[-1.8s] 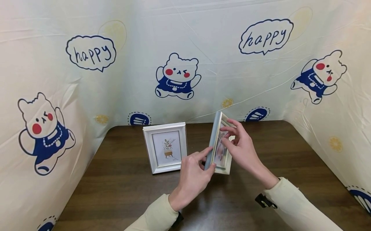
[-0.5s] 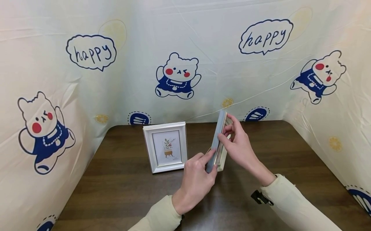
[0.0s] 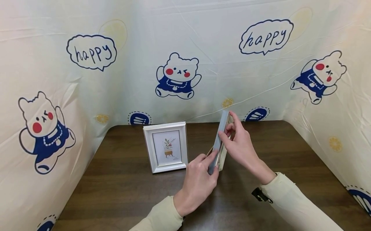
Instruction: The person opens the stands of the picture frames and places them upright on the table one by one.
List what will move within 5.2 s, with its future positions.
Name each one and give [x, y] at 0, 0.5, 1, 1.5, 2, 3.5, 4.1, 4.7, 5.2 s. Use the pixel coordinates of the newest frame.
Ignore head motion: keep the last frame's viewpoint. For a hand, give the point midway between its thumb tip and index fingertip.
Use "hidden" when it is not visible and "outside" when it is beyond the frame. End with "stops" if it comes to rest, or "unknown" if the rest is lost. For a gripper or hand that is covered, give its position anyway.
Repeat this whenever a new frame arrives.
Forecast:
left hand: [214, 158] [216, 161] [218, 161] [217, 160] [217, 160] [219, 160] [208, 151] stops
right hand: [219, 121] [220, 121] [221, 120] [222, 119] [222, 119] [225, 118] stops

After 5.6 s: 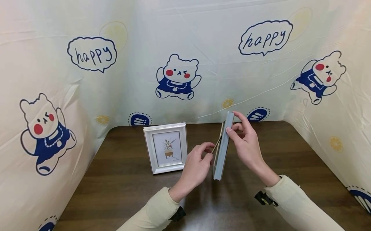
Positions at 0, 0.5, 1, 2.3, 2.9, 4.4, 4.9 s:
left hand: [208, 150] [204, 148] [202, 148] [203, 147] [220, 163] [220, 159] [218, 158]

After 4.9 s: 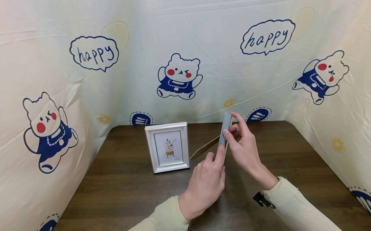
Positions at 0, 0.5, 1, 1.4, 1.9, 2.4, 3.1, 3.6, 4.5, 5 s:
blue-sided picture frame with kitten photo: [223, 144] [222, 143] [222, 143] [222, 143] [223, 143] [224, 142] [225, 140] [225, 138] [228, 139] [228, 140]
left hand: [219, 157] [217, 158] [214, 156] [214, 155] [212, 154] [212, 154] [209, 152] [207, 151] [208, 148] [206, 146]
right hand: [222, 122] [220, 122] [219, 122] [218, 124] [217, 125] [217, 125] [225, 124] [239, 123] [242, 127] [245, 130]

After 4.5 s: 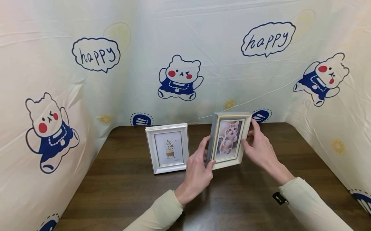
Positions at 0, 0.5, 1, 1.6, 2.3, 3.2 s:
right hand: [242, 129] [245, 132] [244, 135] [244, 138] stops

